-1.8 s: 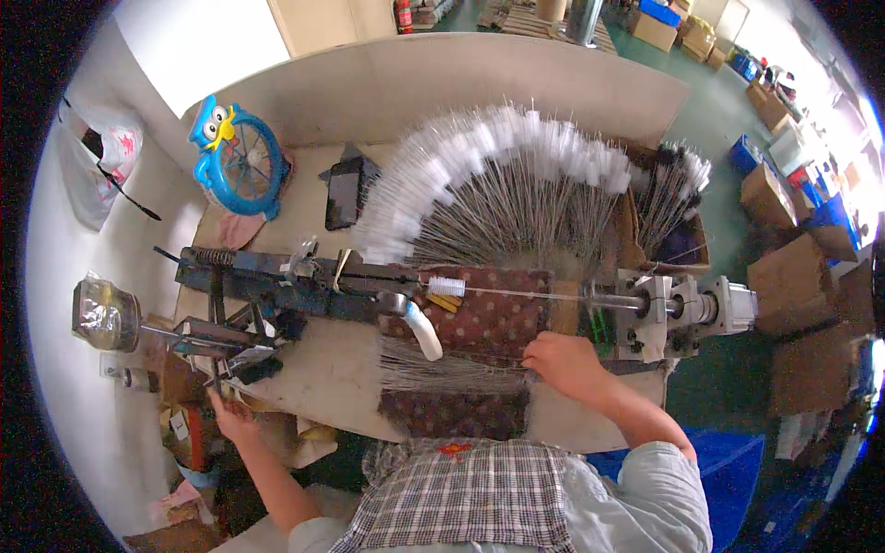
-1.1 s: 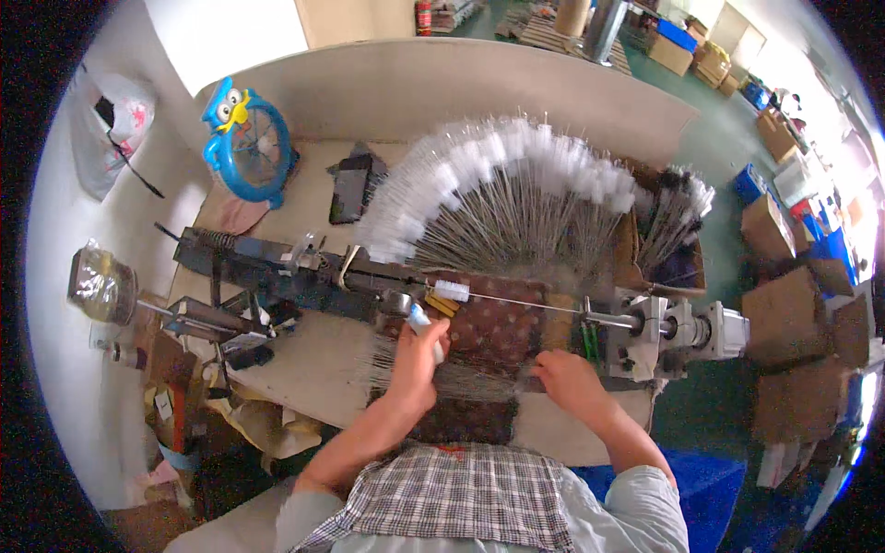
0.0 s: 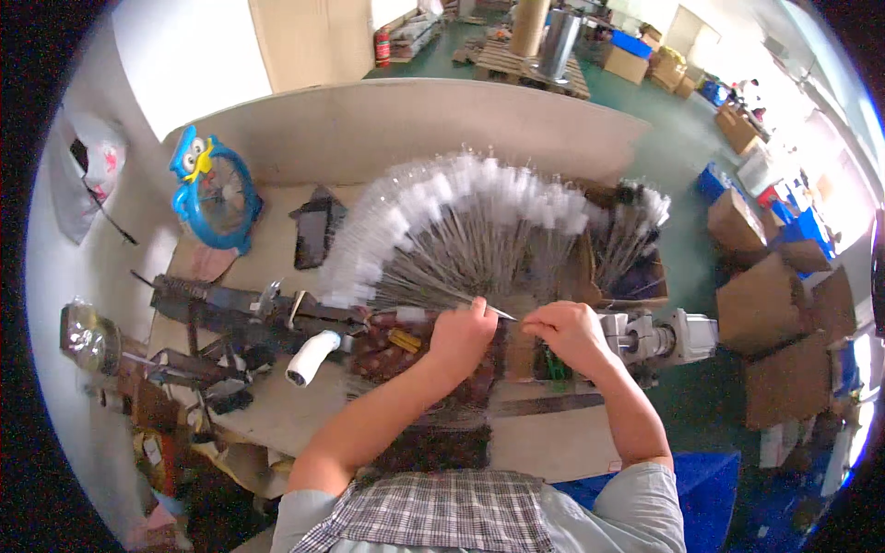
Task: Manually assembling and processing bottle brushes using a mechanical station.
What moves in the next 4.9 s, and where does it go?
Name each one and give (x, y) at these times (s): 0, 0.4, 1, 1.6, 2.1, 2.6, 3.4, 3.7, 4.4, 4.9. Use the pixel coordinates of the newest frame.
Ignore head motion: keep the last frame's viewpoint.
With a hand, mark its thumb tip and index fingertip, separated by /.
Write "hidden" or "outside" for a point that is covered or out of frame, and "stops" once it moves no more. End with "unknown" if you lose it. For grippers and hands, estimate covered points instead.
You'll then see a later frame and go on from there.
white clamp lever handle: (312, 357) (312, 357) (387, 371) (368, 360) (380, 367) stops
yellow brass bristle guide: (404, 340) (404, 340) hidden hidden (413, 357) (435, 347) (464, 345) (402, 309) hidden hidden
wire brush stem: (502, 317) (383, 326) (406, 328) (424, 330) (445, 330) (448, 333) (450, 330) (453, 316) (478, 333) hidden
tuft of white bristles: hidden hidden hidden hidden (257, 374) (329, 369) (441, 325) (395, 324) (386, 326) (384, 325)
left hand: (478, 328)/(480, 326) (423, 370)/(418, 365) (393, 363)/(386, 377) (395, 372)/(377, 362) (253, 376)/(265, 379) (329, 382)/(333, 383) (438, 334)/(450, 336) (393, 333)/(405, 337) (356, 332)/(385, 322) (387, 333)/(387, 334)
right hand: (533, 326)/(534, 320) (408, 334)/(408, 328) (383, 332)/(385, 325) (412, 349)/(407, 340) (424, 364)/(420, 348) (453, 349)/(445, 337) (480, 344)/(478, 331) (414, 311)/(418, 300) (387, 341)/(389, 315) (412, 343)/(401, 326)

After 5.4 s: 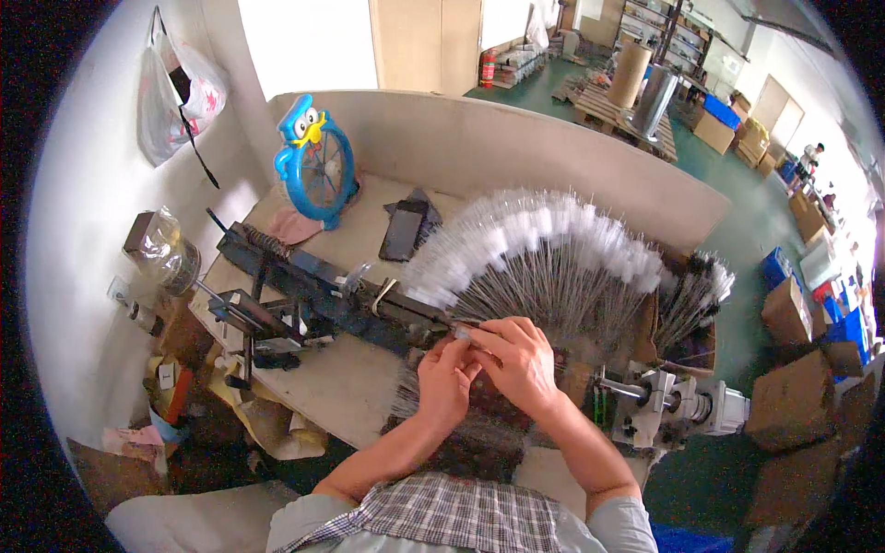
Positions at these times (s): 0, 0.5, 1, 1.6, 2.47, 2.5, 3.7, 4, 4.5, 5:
white clamp lever handle: (439, 370) (439, 370) (439, 370) (439, 370) (439, 370) (439, 370) (409, 342) (400, 341) stops
wire brush stem: hidden hidden hidden (503, 350) (535, 356) (535, 356) (535, 356) (535, 356) (539, 337) hidden
wire brush stem: hidden hidden hidden hidden hidden hidden (491, 407) (592, 328) (540, 370) (516, 349)
left hand: (461, 341)/(464, 344) (461, 340)/(466, 336) (467, 343)/(469, 334) (434, 331)/(463, 329) (313, 367)/(323, 369) (288, 365)/(299, 369) (394, 317)/(420, 335) (477, 405)/(486, 427) (518, 327)/(517, 325) (439, 395)/(439, 394)
right hand: (481, 354)/(476, 334) (482, 354)/(478, 334) (487, 350)/(490, 330) (489, 352)/(493, 331) (508, 415)/(506, 403) (503, 420)/(502, 409) (549, 425)/(545, 410) (651, 373)/(644, 357) (589, 368)/(588, 363) (456, 338)/(461, 334)

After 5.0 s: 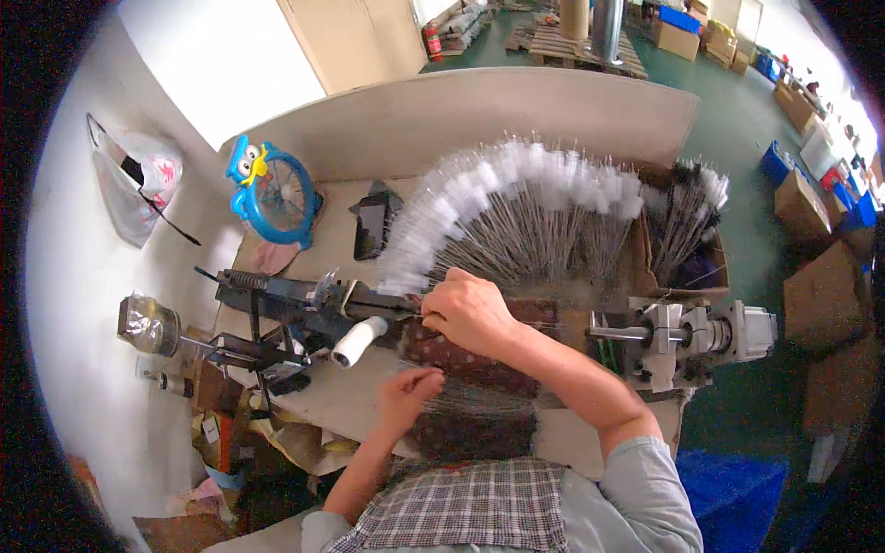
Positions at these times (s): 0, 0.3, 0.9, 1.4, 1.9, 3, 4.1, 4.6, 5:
white clamp lever handle: (358, 341) (357, 345) (426, 360) (412, 351) (412, 351) (412, 351) hidden hidden hidden
yellow brass bristle guide: (447, 331) (447, 331) (447, 331) (447, 331) hidden (494, 355) (443, 309) (442, 321) (437, 319)
tuft of white bristles: hidden hidden hidden hidden (316, 359) (451, 330) (436, 313) stops
left hand: (437, 380)/(438, 378) (360, 336)/(390, 349) (429, 339)/(440, 349) (383, 346)/(380, 351) (311, 362)/(320, 367) (446, 339)/(456, 339) (434, 321)/(442, 326) (421, 322)/(450, 331) (406, 321)/(448, 319)
right hand: (430, 321)/(434, 315) (424, 317)/(431, 312) (465, 337)/(459, 328) (468, 339)/(465, 330) (452, 365)/(454, 352) (504, 360)/(503, 352) (453, 306)/(457, 299) (449, 310)/(453, 308) (450, 307)/(453, 308)

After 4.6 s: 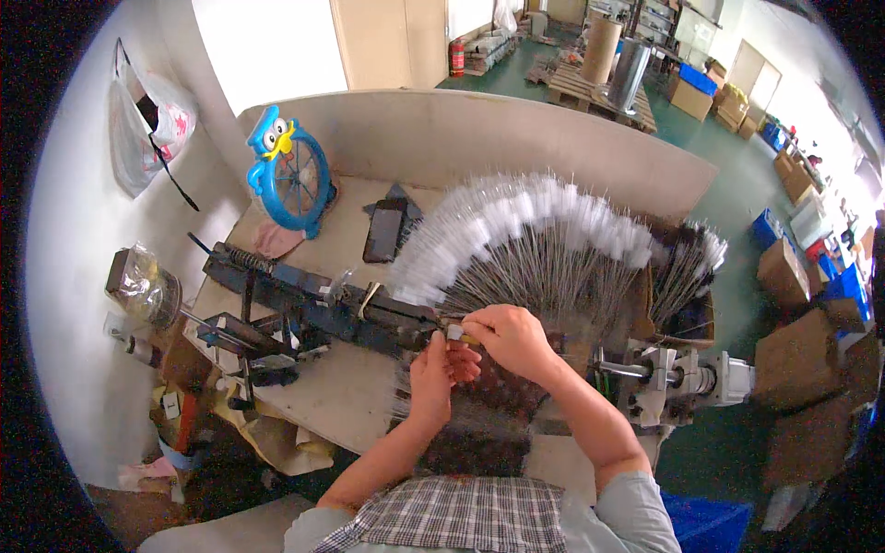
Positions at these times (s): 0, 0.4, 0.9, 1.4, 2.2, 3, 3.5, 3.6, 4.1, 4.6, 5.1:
wire brush stem: (514, 343) (514, 340) (537, 350) hidden hidden hidden hidden hidden hidden (506, 341) (515, 341)
tuft of white bristles: (454, 332) (451, 333) (452, 331) (447, 328) (445, 334) (446, 330) (452, 332) (454, 331) (456, 334) (456, 330) (482, 334)
left hand: (437, 334)/(462, 347) (422, 331)/(462, 335) (418, 337)/(448, 333) (452, 336)/(460, 336) (447, 338)/(453, 335) (450, 337)/(454, 334) (457, 338)/(458, 334) (456, 338)/(458, 334) (443, 333)/(454, 333) (434, 331)/(453, 328) (415, 342)/(447, 334)
right hand: (469, 326)/(470, 325) (471, 324)/(471, 324) (449, 345)/(457, 321) (470, 344)/(467, 324) (469, 348)/(463, 326) (471, 346)/(463, 326) (478, 347)/(474, 327) (477, 348)/(474, 330) (474, 345)/(472, 325) (492, 347)/(492, 332) (505, 354)/(505, 338)

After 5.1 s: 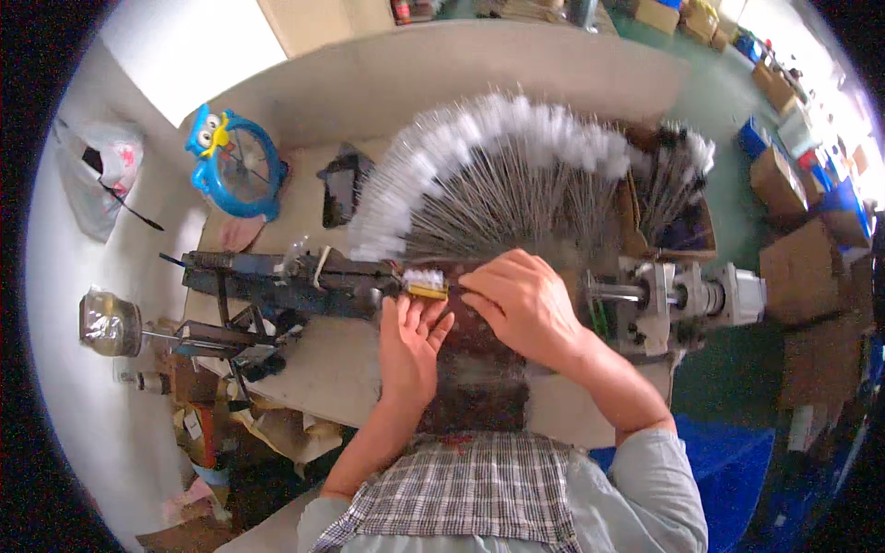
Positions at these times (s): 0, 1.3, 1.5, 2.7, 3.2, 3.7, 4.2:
white clamp lever handle: hidden (421, 329) (371, 313) (331, 315) (337, 318) (412, 327) (409, 329)
wire brush stem: hidden hidden (494, 352) (475, 291) (476, 286) (473, 285) (482, 289)
left hand: (381, 302)/(417, 287) (424, 328)/(424, 319) (369, 301)/(402, 321) (453, 278)/(452, 267) (333, 315)/(368, 326) (416, 313)/(419, 314) (410, 331)/(393, 321)
right hand: (475, 299)/(471, 282) (558, 360)/(547, 351) (550, 363)/(546, 355) (494, 300)/(493, 288) (407, 285)/(411, 282) (440, 294)/(432, 283) (444, 321)/(440, 306)

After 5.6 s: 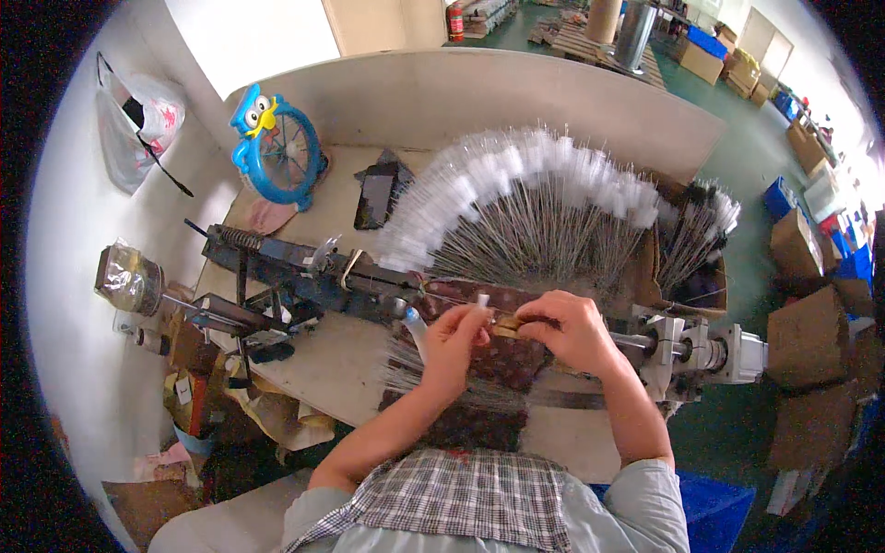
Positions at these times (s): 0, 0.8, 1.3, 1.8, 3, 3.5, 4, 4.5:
yellow brass bristle guide: (506, 328) (457, 302) hidden hidden (445, 300) stops
tuft of white bristles: (483, 300) (443, 296) (440, 291) (437, 295) (442, 299) (450, 298) (444, 297) (452, 296)
left hand: (477, 311)/(487, 313) (422, 293)/(455, 303) (433, 301)/(444, 309) (442, 305)/(444, 305) (446, 307)/(449, 303) (432, 304)/(450, 301) (438, 306)/(447, 299) (417, 299)/(445, 293)
right hand: (525, 330)/(523, 314) (459, 295)/(462, 283) (456, 311)/(453, 290) (460, 314)/(453, 298) (466, 317)/(462, 298) (466, 316)/(463, 293) (461, 315)/(458, 295) (490, 312)/(491, 295)

